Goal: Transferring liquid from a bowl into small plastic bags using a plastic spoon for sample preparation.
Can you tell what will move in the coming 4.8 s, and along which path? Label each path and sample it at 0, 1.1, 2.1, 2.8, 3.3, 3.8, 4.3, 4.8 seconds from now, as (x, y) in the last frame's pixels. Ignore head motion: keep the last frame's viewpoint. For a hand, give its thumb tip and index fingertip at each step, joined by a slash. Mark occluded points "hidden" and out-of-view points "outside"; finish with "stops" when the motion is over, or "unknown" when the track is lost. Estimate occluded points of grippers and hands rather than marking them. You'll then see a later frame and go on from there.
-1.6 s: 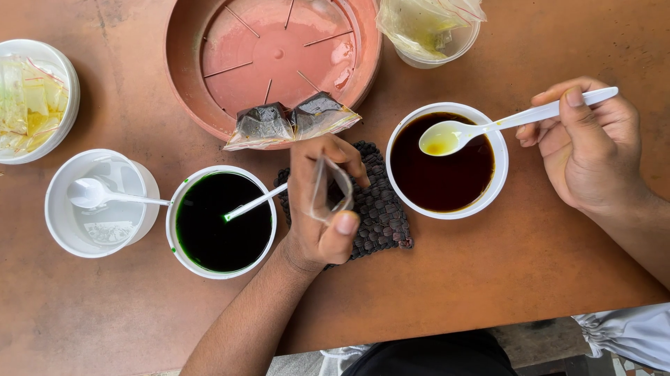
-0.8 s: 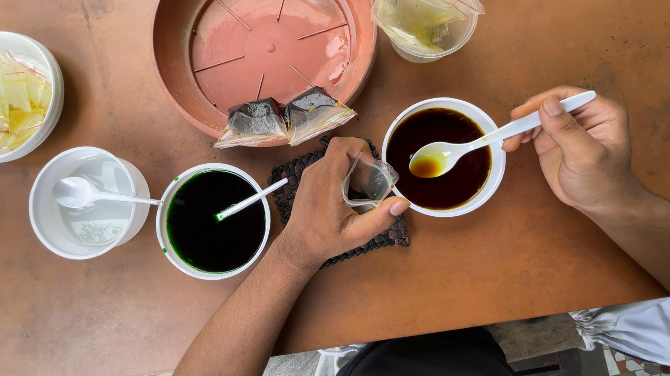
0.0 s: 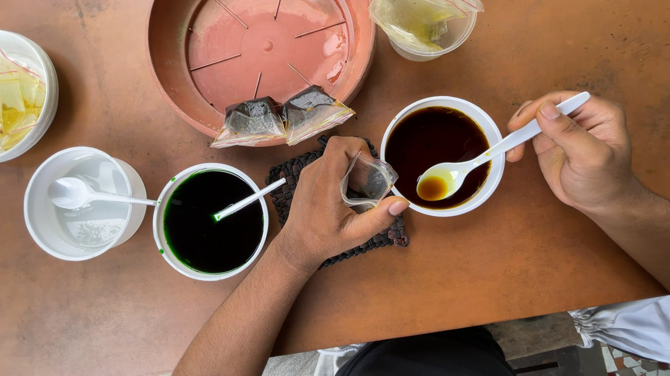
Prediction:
white plastic spoon with yellow stain: (492, 154) (493, 159) (487, 166) (486, 133) (487, 152) (493, 159) (496, 160) (507, 156)
small clear plastic bag: (368, 182) (390, 191) (381, 186) (378, 182) (377, 182) (376, 181) (377, 182) (384, 186)
left hand: (402, 202)/(367, 168) (422, 218)/(384, 174) (417, 211)/(380, 167) (414, 205)/(371, 165) (413, 205)/(370, 163) (414, 205)/(369, 163) (412, 205)/(369, 163) (419, 214)/(377, 165)
right hand: (542, 108)/(516, 125) (565, 125)/(532, 132) (575, 169)/(539, 154) (539, 116)/(514, 114) (533, 127)/(510, 128) (536, 129)/(512, 133) (543, 123)/(522, 130) (570, 119)/(544, 130)

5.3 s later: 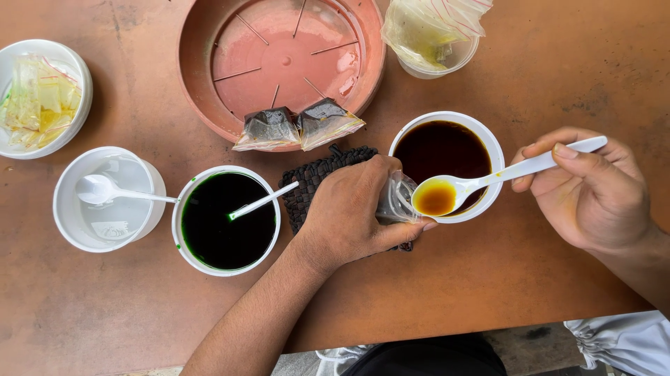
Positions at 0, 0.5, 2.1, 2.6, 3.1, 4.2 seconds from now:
white plastic spoon with yellow stain: (497, 176) (481, 179) (465, 174) (465, 174) (465, 174) (471, 163)
small clear plastic bag: (398, 197) (394, 198) (385, 195) (384, 190) (389, 189) (383, 189)
left hand: (430, 225)/(398, 180) (427, 226)/(396, 172) (416, 223)/(384, 168) (413, 221)/(385, 162) (423, 214)/(386, 161) (418, 209)/(380, 169)
right hand: (560, 154)/(529, 156) (536, 169)/(507, 163) unknown

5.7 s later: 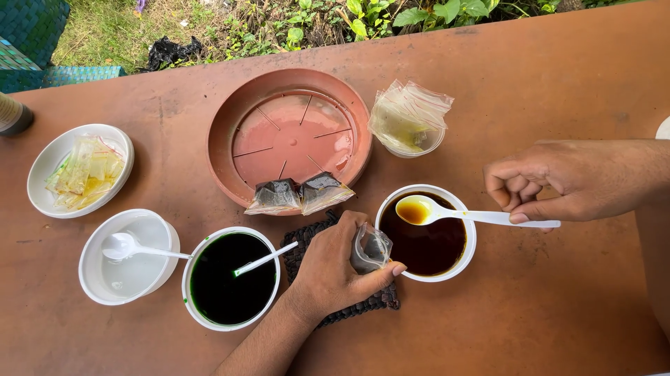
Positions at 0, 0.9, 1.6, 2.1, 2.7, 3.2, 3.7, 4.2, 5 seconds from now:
white plastic spoon with yellow stain: (467, 215) (429, 246) (410, 229) (456, 210) (450, 213) (449, 211) (449, 216) (449, 220) (434, 236)
left hand: (400, 267)/(367, 233) (399, 258)/(359, 224) (392, 257)/(358, 225) (392, 261)/(359, 228) (395, 261)/(361, 229) (394, 260)/(358, 235) (393, 260)/(359, 233) (398, 261)/(363, 229) (400, 257)/(364, 225)
right hand: (508, 220)/(524, 215) (477, 257)/(491, 260) (498, 228)/(438, 221) (490, 208)/(488, 197) (473, 216)/(484, 212) (473, 212)/(484, 211) (473, 216)/(482, 216) (475, 225)/(485, 218) (462, 247)/(476, 234)

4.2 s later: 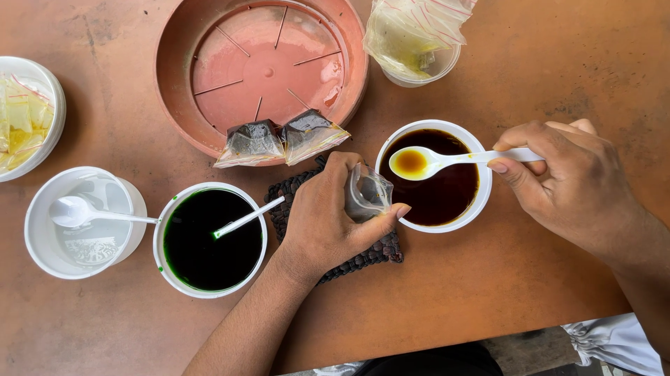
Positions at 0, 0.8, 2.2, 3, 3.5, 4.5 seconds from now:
white plastic spoon with yellow stain: (461, 159) (443, 179) (473, 150) (462, 153) (463, 156) (439, 178)
right hand: (492, 164)/(502, 155) (477, 190)/(495, 175) (506, 151)/(523, 147) (492, 155)/(509, 153) (492, 158)/(507, 159) (476, 190)/(494, 178)

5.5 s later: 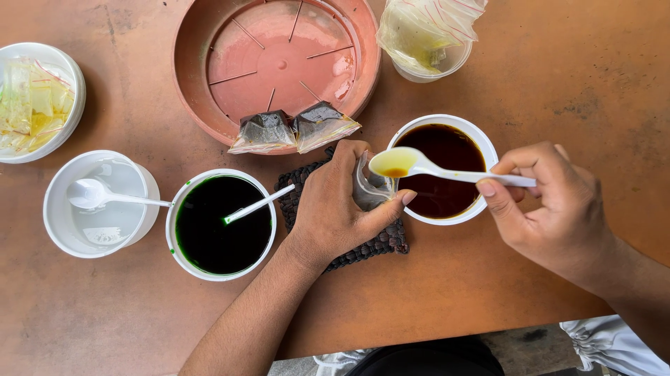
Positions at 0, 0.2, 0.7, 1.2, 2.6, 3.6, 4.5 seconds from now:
white plastic spoon with yellow stain: (448, 174) (469, 154) (467, 153) (464, 158) (464, 156) (442, 181) (473, 150)
right hand: (483, 181)/(502, 173) (503, 161)/(523, 159) (497, 157)/(517, 156) (495, 162)/(511, 162) (497, 168)/(513, 166) (477, 191)/(494, 183) (499, 150)/(530, 155)

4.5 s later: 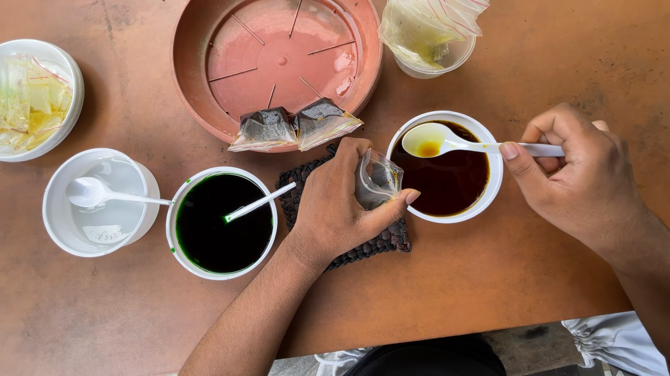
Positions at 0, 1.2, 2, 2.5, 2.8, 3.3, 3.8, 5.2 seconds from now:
white plastic spoon with yellow stain: (476, 147) (468, 163) (471, 161) (475, 159) (466, 161) (446, 172) (444, 177) (472, 159)
right hand: (503, 147)/(534, 152) (495, 161)/(523, 169) (498, 158)/(530, 163) (500, 155)/(533, 162) (500, 163)/(519, 161) (490, 178)/(491, 164) (486, 181)/(488, 177) (506, 154)/(520, 163)

